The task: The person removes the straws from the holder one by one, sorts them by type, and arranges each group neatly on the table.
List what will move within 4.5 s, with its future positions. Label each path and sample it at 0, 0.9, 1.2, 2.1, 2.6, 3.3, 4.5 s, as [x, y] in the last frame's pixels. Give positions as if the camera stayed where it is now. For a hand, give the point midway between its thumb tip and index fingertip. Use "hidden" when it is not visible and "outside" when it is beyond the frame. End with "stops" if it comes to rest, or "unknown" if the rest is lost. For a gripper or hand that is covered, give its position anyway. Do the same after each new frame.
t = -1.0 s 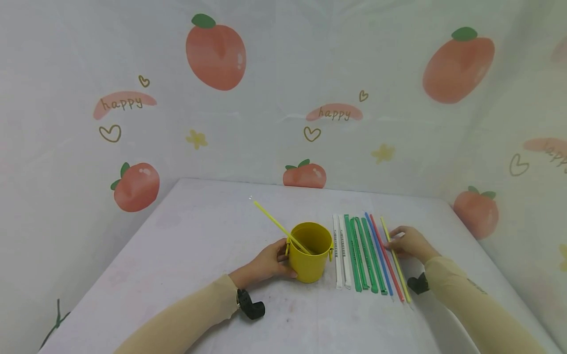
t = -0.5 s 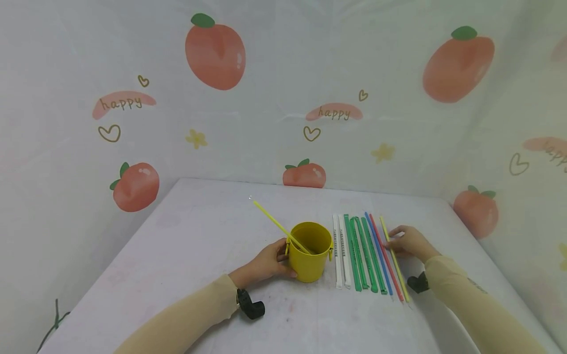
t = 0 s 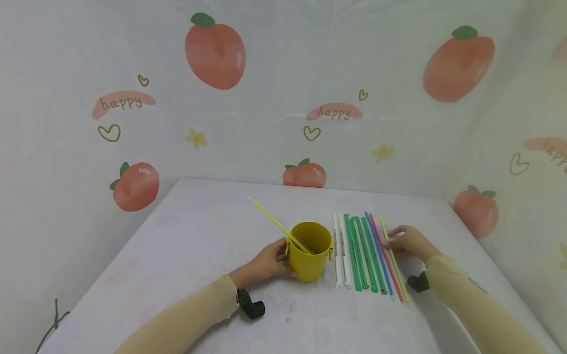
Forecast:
yellow wrapped straw: [281, 226] [281, 226] [281, 226] [281, 226] [280, 226] [301, 208] [412, 175]
right hand: [387, 242] [386, 229] [367, 199] [284, 216] [281, 233] [297, 212] [412, 174]

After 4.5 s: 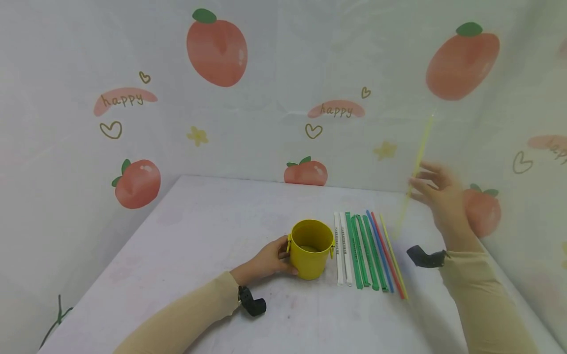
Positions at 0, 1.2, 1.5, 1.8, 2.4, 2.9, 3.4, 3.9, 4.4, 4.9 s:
yellow wrapped straw: [415, 174] [411, 242] [408, 252] [406, 252] [402, 253] stops
right hand: [415, 173] [408, 230] [405, 235] [403, 237] [399, 242] stops

